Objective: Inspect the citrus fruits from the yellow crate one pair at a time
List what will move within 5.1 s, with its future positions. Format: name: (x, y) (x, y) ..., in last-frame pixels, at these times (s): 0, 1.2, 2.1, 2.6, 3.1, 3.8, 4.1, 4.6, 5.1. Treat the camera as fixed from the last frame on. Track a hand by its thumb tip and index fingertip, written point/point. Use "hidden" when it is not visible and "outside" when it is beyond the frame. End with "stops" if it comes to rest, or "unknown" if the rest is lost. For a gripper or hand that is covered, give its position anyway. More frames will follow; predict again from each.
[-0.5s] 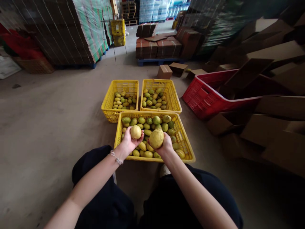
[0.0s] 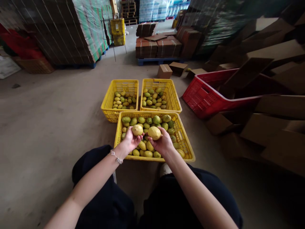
small pale yellow lemon: (137, 130) (137, 119) (143, 124) (142, 121) (141, 125) (141, 125) (136, 124) (135, 126) (134, 129)
large blemished yellow lemon: (154, 133) (158, 126) (159, 125) (158, 124) (154, 126) (153, 132) (155, 132) (156, 134) (157, 130)
left hand: (134, 127)/(141, 129) (142, 121)/(134, 114) (149, 133)/(145, 117) (139, 120)/(139, 117) (141, 121)/(141, 121) (139, 120)/(141, 120) (134, 118)/(139, 119) (134, 118)/(139, 117) (133, 121)/(136, 121)
right hand: (156, 127)/(153, 128) (158, 122)/(160, 122) (153, 132)/(166, 120) (157, 126)/(162, 122) (157, 122)/(156, 124) (157, 123)/(151, 126) stops

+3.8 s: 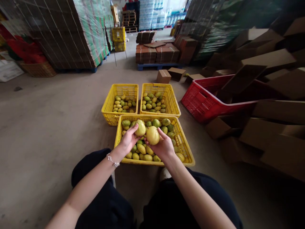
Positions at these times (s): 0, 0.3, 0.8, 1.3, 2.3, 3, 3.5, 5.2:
small pale yellow lemon: (140, 128) (136, 127) (135, 129) (134, 133) (140, 123) (138, 121) (155, 149) hidden
large blemished yellow lemon: (152, 135) (155, 135) (155, 138) (156, 133) (157, 124) (154, 121) (173, 120) hidden
left hand: (139, 124)/(141, 124) (133, 122)/(138, 123) (134, 122)/(139, 120) (133, 125)/(135, 125) (133, 115)/(138, 111) (132, 113)/(136, 110) (157, 143)/(160, 145) unknown

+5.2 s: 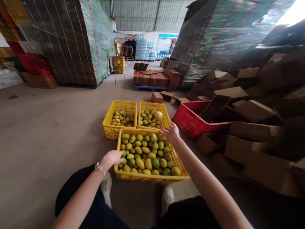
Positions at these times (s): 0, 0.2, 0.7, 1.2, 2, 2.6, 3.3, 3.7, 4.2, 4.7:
long bumpy greenish-yellow lemon: (140, 163) (140, 163) (140, 163) (140, 163) (129, 145) (122, 143) (120, 139) (134, 138) (142, 146) (142, 143)
round golden yellow lemon: (148, 164) (148, 164) (148, 164) (148, 164) (148, 164) (147, 163) (142, 160) (152, 138) (152, 148) (153, 147)

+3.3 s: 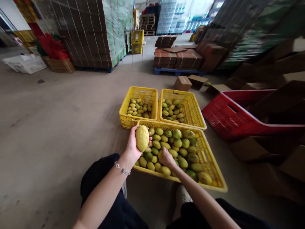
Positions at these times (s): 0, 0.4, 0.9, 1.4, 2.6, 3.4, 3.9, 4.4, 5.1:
long bumpy greenish-yellow lemon: (142, 138) (160, 140) (175, 157) (175, 151) (170, 146) (169, 155) (197, 158) (199, 166) (186, 153)
round golden yellow lemon: (162, 156) (186, 143) (187, 157) (188, 156) hidden (182, 145) (167, 143) (179, 157) (169, 143)
left hand: (139, 126)/(147, 128) (152, 129)/(161, 131) (170, 152)/(180, 151) (170, 140)/(182, 143) (168, 135)/(177, 136) (166, 135)/(179, 140) (164, 129)/(172, 134) (180, 145)/(190, 152) (166, 138)/(170, 136)
right hand: (162, 159)/(161, 148) (181, 154)/(186, 134) (181, 164)/(199, 153) (181, 162)/(197, 148) unknown

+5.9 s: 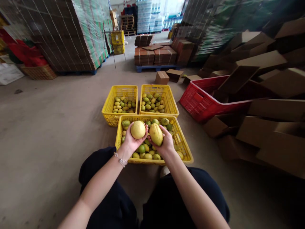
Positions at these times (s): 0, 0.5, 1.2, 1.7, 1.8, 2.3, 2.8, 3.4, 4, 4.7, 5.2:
long bumpy greenish-yellow lemon: (156, 134) (157, 134) (154, 135) (153, 135) (154, 135) (154, 135) (153, 136) (153, 135) (156, 133) (154, 132) (160, 123)
round golden yellow lemon: (138, 130) (138, 132) (134, 128) (135, 129) (136, 129) (137, 130) (136, 130) (137, 131) (138, 129) (140, 129) (138, 121)
left hand: (134, 122)/(142, 122) (134, 124)/(140, 122) (128, 120)/(132, 121) (129, 121)/(132, 122) (130, 120)/(133, 122) (131, 120)/(135, 122) (130, 121)/(136, 123) (132, 120)/(137, 123) (134, 124)/(142, 124) (135, 123)/(143, 125) (147, 128)/(137, 114)
right hand: (158, 126)/(154, 127) (159, 126)/(154, 127) (156, 126)/(153, 127) (156, 126)/(153, 128) (155, 126)/(153, 128) (157, 125)/(154, 127) (155, 126)/(152, 128) (154, 126)/(153, 127) (158, 128)/(154, 126) (156, 126)/(153, 127) (153, 127)/(165, 117)

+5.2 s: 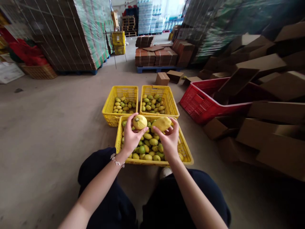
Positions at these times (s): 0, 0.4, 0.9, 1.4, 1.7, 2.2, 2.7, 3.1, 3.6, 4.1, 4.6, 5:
long bumpy greenish-yellow lemon: (162, 124) (160, 126) (160, 127) (160, 124) (157, 125) (158, 127) (159, 129) (159, 130) (159, 130) (159, 131) stops
round golden yellow lemon: (140, 122) (143, 125) (147, 128) (141, 122) (142, 120) (140, 123) (141, 124) (137, 124) (136, 125) (142, 129) (139, 125) (136, 125)
left hand: (149, 128)/(138, 115) (147, 129)/(142, 118) (149, 133)/(148, 123) (145, 126)/(139, 117) (137, 119)/(140, 117) (135, 118)/(140, 117) (138, 119)/(144, 118) (136, 118)/(142, 119) (132, 117)/(142, 120) (144, 125)/(146, 118) (138, 120)/(144, 119) (132, 118)/(137, 118)
right hand: (154, 128)/(166, 118) (152, 131)/(161, 120) (154, 131)/(161, 120) (154, 129)/(164, 123) (158, 126)/(161, 121) (162, 124)/(160, 122) (160, 123)/(156, 123) (159, 126)/(156, 126) (162, 123)/(158, 125) (162, 123)/(156, 125) (164, 123)/(158, 124) (160, 125)/(157, 126)

